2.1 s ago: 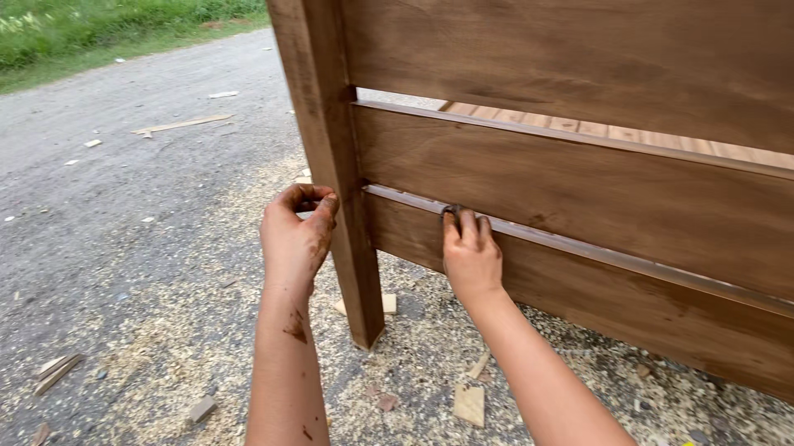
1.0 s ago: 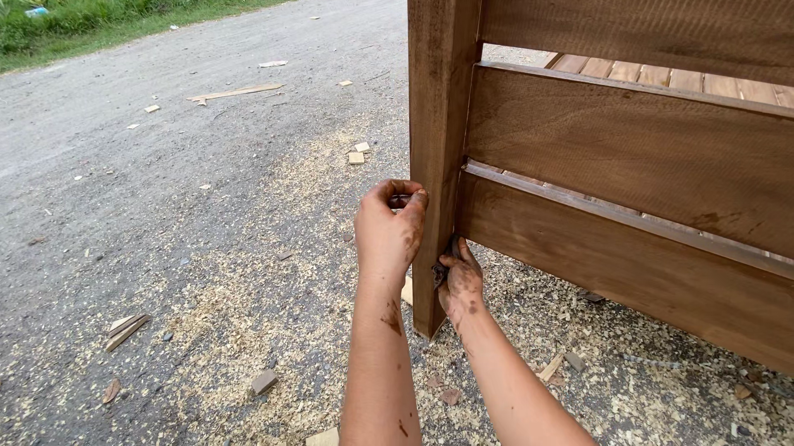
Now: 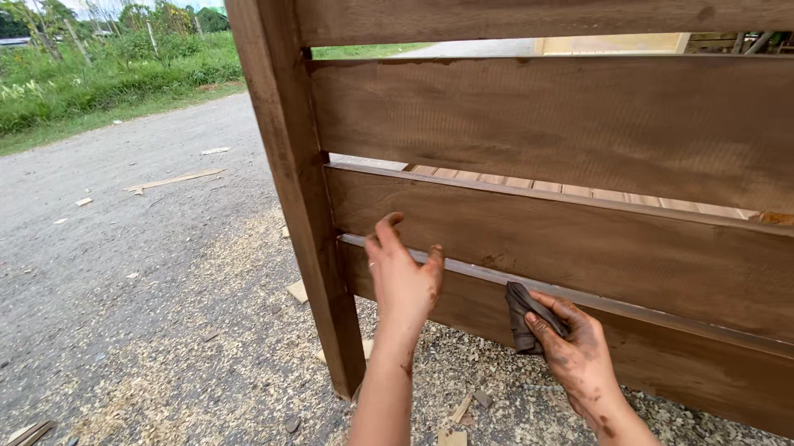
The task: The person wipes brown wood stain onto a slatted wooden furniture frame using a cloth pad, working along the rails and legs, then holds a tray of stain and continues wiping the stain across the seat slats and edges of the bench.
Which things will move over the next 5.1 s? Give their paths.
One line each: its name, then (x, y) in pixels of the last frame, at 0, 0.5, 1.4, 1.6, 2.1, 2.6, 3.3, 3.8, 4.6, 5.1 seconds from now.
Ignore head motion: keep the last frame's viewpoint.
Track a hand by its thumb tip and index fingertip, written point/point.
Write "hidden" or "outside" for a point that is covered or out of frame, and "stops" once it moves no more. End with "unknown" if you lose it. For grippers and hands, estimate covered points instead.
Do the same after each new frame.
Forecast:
dark stain-soaked cloth pad: (527, 317) (639, 368) outside (729, 67) outside outside hidden hidden hidden hidden
left hand: (439, 244)/(397, 207) (505, 349)/(483, 299) outside outside outside unknown
right hand: (527, 315)/(525, 295) (627, 370)/(633, 323) outside (716, 95)/(694, 69) outside unknown

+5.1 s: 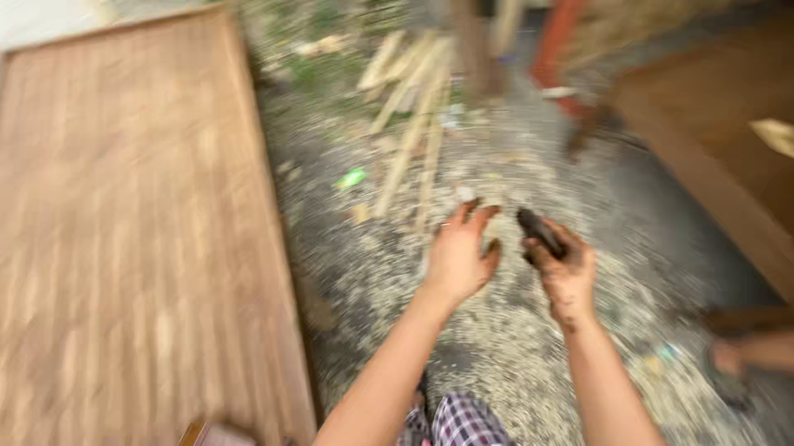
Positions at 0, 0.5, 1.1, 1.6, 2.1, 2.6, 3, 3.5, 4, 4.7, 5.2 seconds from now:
dark stain-soaked cloth pad: (538, 233) (205, 227) (129, 401) outside outside outside outside outside outside outside outside
rectangular plastic stain tray: (217, 436) (217, 436) (217, 436) (217, 436) outside outside outside outside outside outside outside
left hand: (497, 244)/(495, 204) (198, 274)/(175, 265) (245, 427)/(234, 440) outside outside outside outside outside outside outside outside
right hand: (530, 239)/(536, 220) (203, 231)/(209, 224) (119, 394)/(121, 392) (181, 443)/outside outside outside outside outside outside outside outside

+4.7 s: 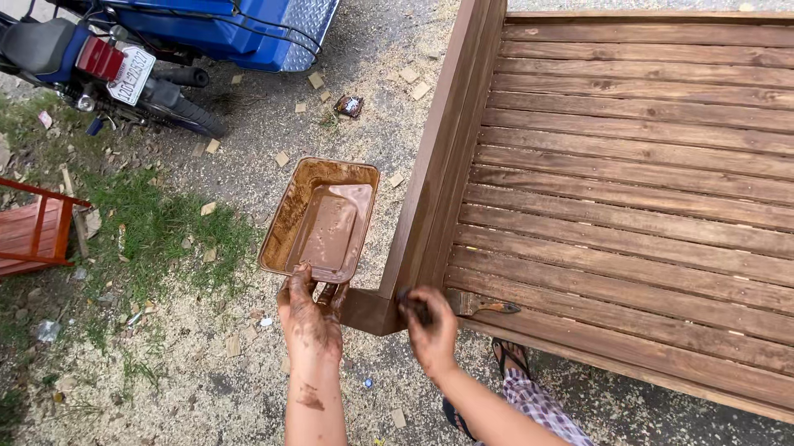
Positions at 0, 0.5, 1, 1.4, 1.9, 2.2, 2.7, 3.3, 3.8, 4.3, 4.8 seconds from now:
dark stain-soaked cloth pad: (416, 307) (429, 258) (439, 246) (448, 205) (443, 286) (374, 166) (387, 154) (439, 213) (461, 119) (452, 149) (442, 216)
rectangular plastic stain tray: (320, 221) (336, 203) (351, 207) (354, 212) (364, 201) (366, 199) (352, 194) (351, 179) (356, 162) stops
left hand: (302, 272)/(299, 269) (322, 256)/(312, 253) (328, 256)/(327, 249) (333, 260)/(326, 254) (338, 249)/(335, 237) (346, 246)/(340, 237) (341, 244)/(338, 239) (339, 226)/(342, 220) (343, 216)/(338, 212) (340, 210)/(345, 208) (343, 211)/(344, 209)
right hand: (409, 307)/(410, 294) (427, 260)/(430, 248) (436, 251)/(437, 235) (446, 210)/(446, 194) (435, 288)/(430, 275) (392, 174)/(380, 162) (379, 151)/(378, 138) (435, 217)/(438, 203) (460, 123)/(461, 112) (453, 155)/(452, 138) (443, 221)/(442, 211)

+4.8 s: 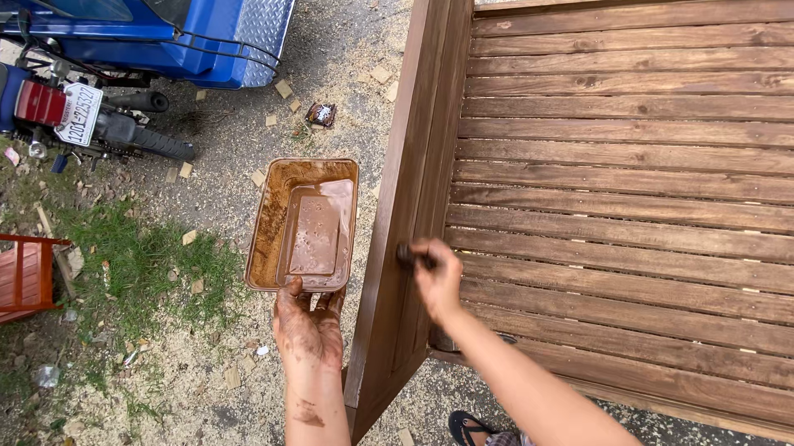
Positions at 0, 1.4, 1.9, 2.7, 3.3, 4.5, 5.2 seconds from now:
dark stain-soaked cloth pad: (414, 256) (400, 375) (417, 279) (441, 136) (433, 95) (411, 280) (419, 293)
rectangular plastic stain tray: (301, 224) (318, 250) (331, 249) (313, 167) (299, 186) (314, 192) (311, 187)
left hand: (294, 281)/(299, 272) (304, 308)/(303, 291) (322, 313)/(311, 299) (305, 217)/(311, 204) (293, 228)/(295, 223) (305, 236)/(305, 230) (303, 230)/(302, 222)
right hand: (416, 261)/(413, 251) (395, 379)/(390, 365) (340, 221)/(336, 211) (434, 132)/(441, 120) (434, 99)/(433, 78) (416, 286)/(409, 266) (421, 292)/(419, 278)

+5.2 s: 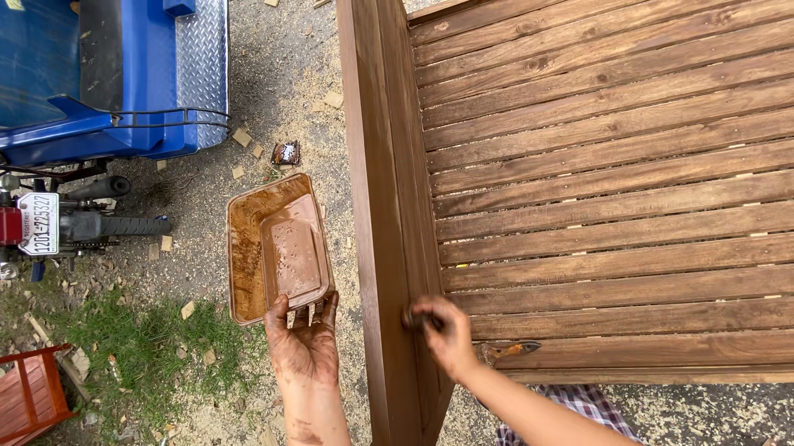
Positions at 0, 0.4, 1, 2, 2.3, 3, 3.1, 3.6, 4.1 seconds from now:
dark stain-soaked cloth pad: (422, 321) (408, 208) (409, 237) (413, 262) (401, 159) (422, 360) (429, 394) (450, 378) (444, 247)
rectangular plastic stain tray: (279, 249) (283, 247) (286, 237) (286, 243) (279, 246) (280, 295) (273, 313) (271, 322) (281, 225)
left hand: (282, 299)/(281, 286) (283, 299)/(286, 288) (287, 287)/(290, 276) (287, 292)/(284, 281) (283, 299)/(282, 285) (277, 355)/(283, 328) (266, 370)/(276, 339) (256, 381)/(274, 341) (253, 277)/(272, 259)
right hand: (423, 319)/(418, 305) (409, 212)/(406, 199) (411, 232)/(406, 220) (417, 266)/(408, 252) (403, 156)/(396, 142) (423, 363)/(419, 348) (430, 398)/(426, 381) (448, 378)/(442, 364) (437, 240)/(437, 230)

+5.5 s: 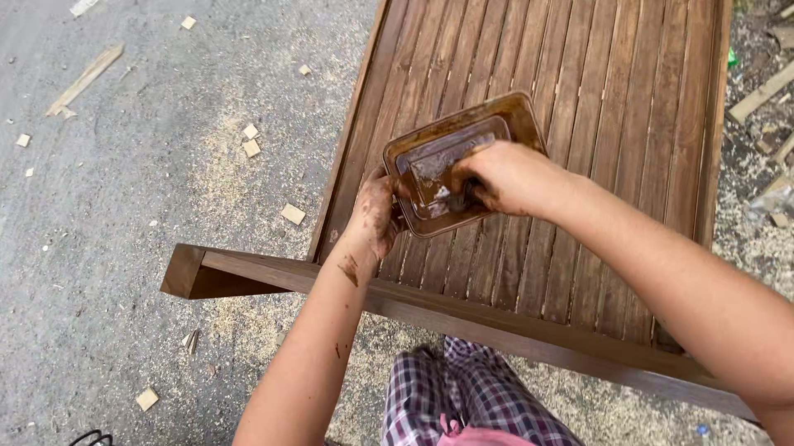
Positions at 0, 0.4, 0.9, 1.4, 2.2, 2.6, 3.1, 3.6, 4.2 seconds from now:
dark stain-soaked cloth pad: (471, 187) (514, 205) (403, 342) (458, 352) (522, 375) (485, 358) (595, 385) (472, 353) (525, 365)
rectangular plastic stain tray: (465, 165) (470, 182) (433, 220) (426, 228) (425, 225) (433, 228) (434, 232) (414, 234) (403, 233)
left hand: (404, 192)/(404, 171) (419, 192)/(410, 162) (379, 219)/(374, 190) (371, 218)/(367, 197) (375, 210)/(373, 192) (382, 222)/(381, 198) (385, 216)/(390, 200) (365, 219)/(367, 205) (354, 226)/(357, 203)
right hand: (481, 191)/(460, 183) (518, 214)/(505, 202) (423, 342)/(404, 338) (463, 358)/(454, 349) (529, 365)/(520, 376) (486, 367)/(493, 359) (592, 383)/(606, 382) (477, 365)/(459, 358) (526, 371)/(507, 359)

